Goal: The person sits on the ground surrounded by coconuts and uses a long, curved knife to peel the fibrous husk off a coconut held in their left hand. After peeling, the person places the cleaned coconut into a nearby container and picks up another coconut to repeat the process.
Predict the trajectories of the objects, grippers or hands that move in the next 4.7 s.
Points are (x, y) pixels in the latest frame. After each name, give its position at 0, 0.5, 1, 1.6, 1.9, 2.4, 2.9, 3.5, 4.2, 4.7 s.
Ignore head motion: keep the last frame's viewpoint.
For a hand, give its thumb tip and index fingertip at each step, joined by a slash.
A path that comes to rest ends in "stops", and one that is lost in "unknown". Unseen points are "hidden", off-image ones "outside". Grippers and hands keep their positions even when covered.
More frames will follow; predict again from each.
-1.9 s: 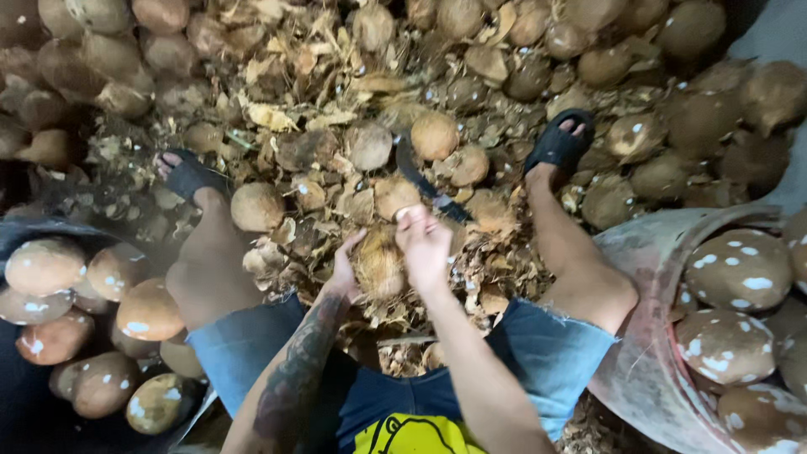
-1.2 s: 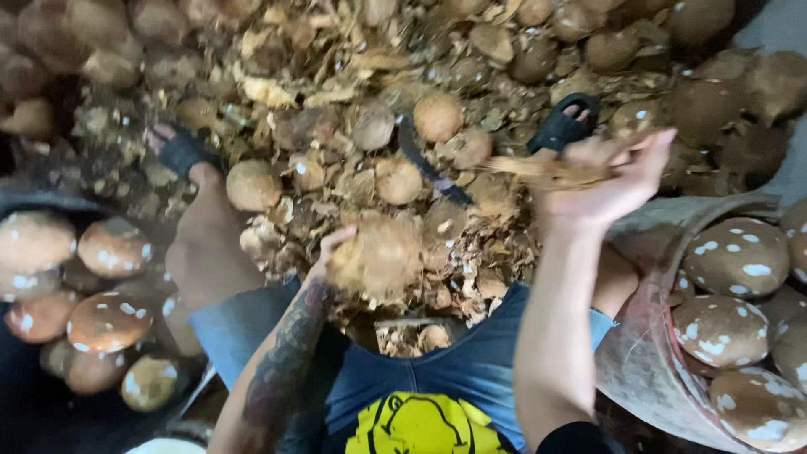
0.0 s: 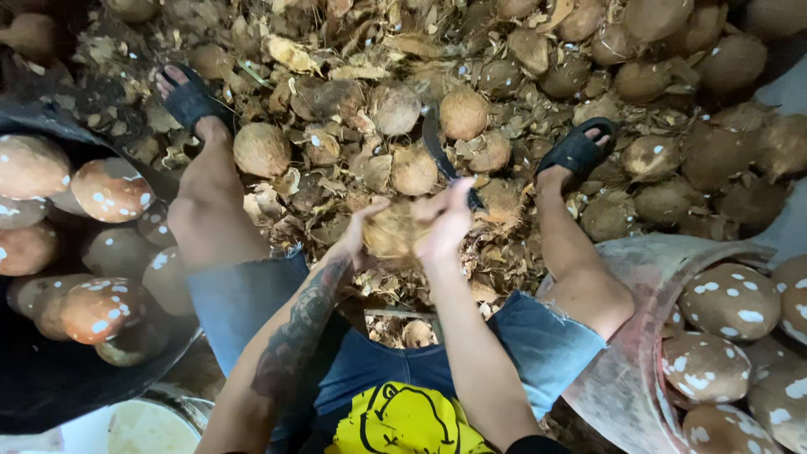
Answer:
fibrous brown coconut: (392, 231) (394, 214) (388, 236) (393, 231) (404, 260) (420, 255) (395, 230) (385, 244) (432, 251) (371, 227)
strip of coconut husk: (426, 214) (546, 222) hidden hidden hidden hidden hidden hidden hidden hidden
strip of coconut husk: hidden hidden hidden (433, 221) (456, 239) (516, 224) hidden hidden hidden hidden
large clump of husk fibre: hidden hidden hidden hidden hidden hidden hidden hidden (496, 197) (598, 212)
left hand: (394, 207)/(392, 227) (370, 191)/(394, 198) (381, 203)/(398, 216) (390, 200)/(419, 215) (421, 243)/(439, 215) (400, 242)/(440, 216) (398, 201)/(406, 210) (392, 215)/(392, 229) (412, 216)/(436, 220) (357, 236)/(357, 196)
right hand: (478, 184)/(443, 215) (617, 183)/(604, 201) (358, 228)/(374, 222) (492, 185)/(465, 220) (534, 186)/(504, 224) (623, 210)/(598, 226) (369, 235)/(383, 216) (391, 211)/(392, 240) (646, 181)/(582, 224) (702, 245)/(677, 231)

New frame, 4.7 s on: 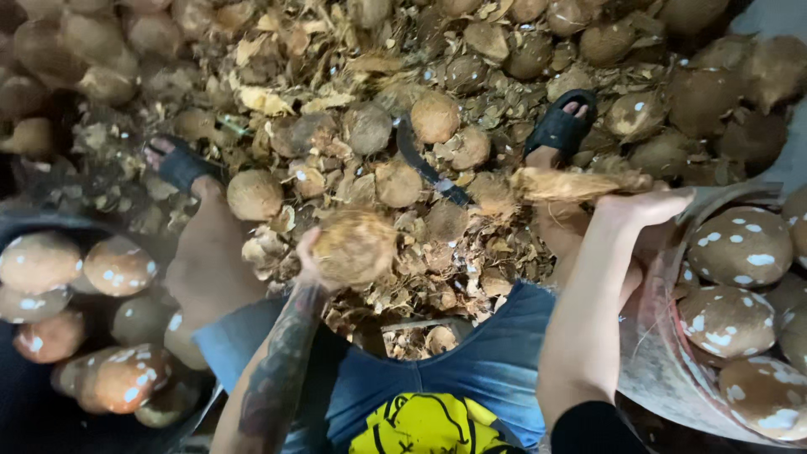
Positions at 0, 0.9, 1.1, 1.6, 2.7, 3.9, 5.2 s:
fibrous brown coconut: (353, 248) (347, 235) (350, 234) (359, 252) (344, 224) (352, 244) (344, 229)
long curved knife: (426, 170) (426, 170) (426, 170) (426, 170) (430, 220) (395, 283) (401, 260)
large clump of husk fibre: (580, 185) (400, 101) (385, 69) (372, 74) stops
left hand: (341, 260)/(333, 221) (314, 226)/(336, 218) (319, 226)/(343, 224) (335, 240)/(354, 245) (308, 206)/(341, 202) (323, 225)/(344, 220) (309, 222)/(332, 216)
right hand: (690, 198)/(662, 189) (441, 88)/(455, 88) (430, 77)/(433, 69) (415, 69)/(407, 64) (416, 266)/(421, 262) (392, 321)/(396, 333) (401, 311)/(403, 317)

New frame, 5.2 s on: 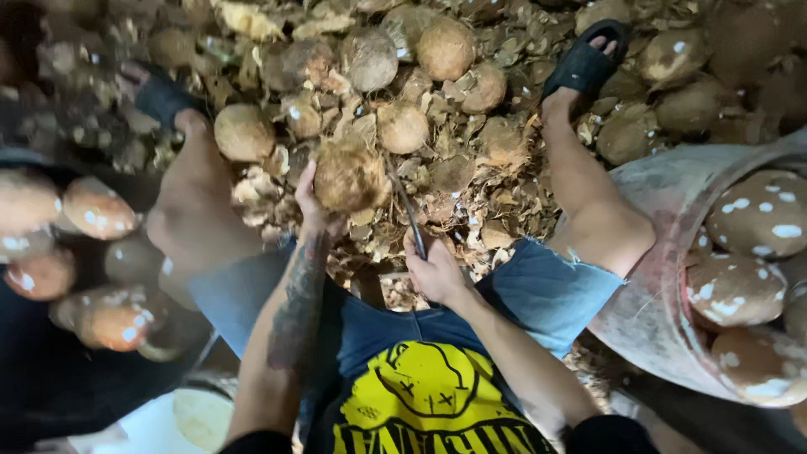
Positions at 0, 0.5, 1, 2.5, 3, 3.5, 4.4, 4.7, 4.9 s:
fibrous brown coconut: (348, 175) (360, 187) (358, 188) (361, 193) (360, 198) (359, 193) (359, 183) (363, 194) (364, 185)
long curved knife: (409, 212) (401, 225) (390, 230) (400, 231) (396, 238) (389, 232) (384, 248) (396, 221) (393, 228)
left hand: (310, 167)/(335, 161) (335, 171)/(351, 170) (328, 166)/(350, 164) (333, 176)/(355, 172) (332, 175)/(350, 169) (331, 173)/(349, 164) (327, 163)/(350, 163) (341, 167)/(362, 170) (331, 162)/(355, 165)
right hand: (406, 264)/(408, 270) (399, 269)/(402, 286) (388, 280)/(397, 286) (400, 277)/(406, 280) (394, 276)/(405, 282) (395, 279)/(405, 280) (393, 305)/(388, 289) (402, 266)/(410, 265) (396, 283)/(400, 280)

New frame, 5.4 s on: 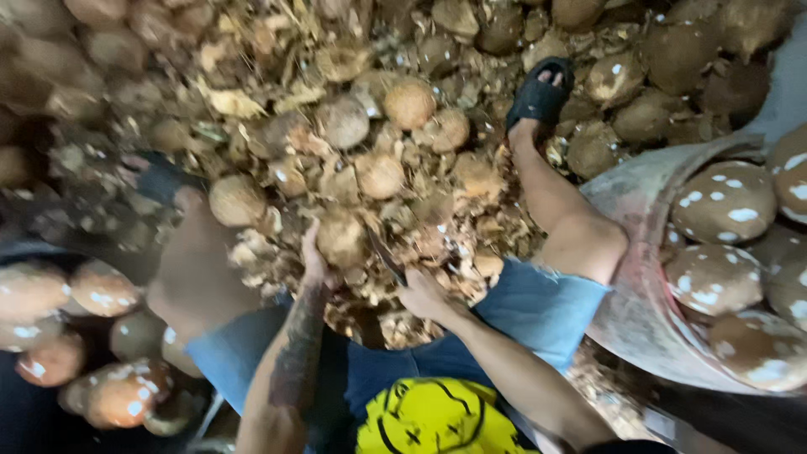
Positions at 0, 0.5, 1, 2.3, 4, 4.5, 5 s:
fibrous brown coconut: (344, 238) (343, 236) (346, 237) (346, 237) (322, 224) (322, 224) (323, 233)
long curved knife: (385, 256) (386, 250) (408, 285) (388, 275) (420, 232) (411, 236) (409, 243)
left hand: (319, 219)/(333, 222) (315, 220)/(336, 218) (317, 224)/(339, 220) (314, 222)/(335, 219) (291, 211)/(318, 207) (280, 218)/(312, 211) (285, 219)/(310, 221)
right hand: (401, 301)/(407, 303) (392, 298)/(395, 295) (390, 308)/(387, 300) (382, 308)/(389, 310) (422, 253)/(416, 254) (404, 283)/(398, 289) (406, 278)/(409, 297)

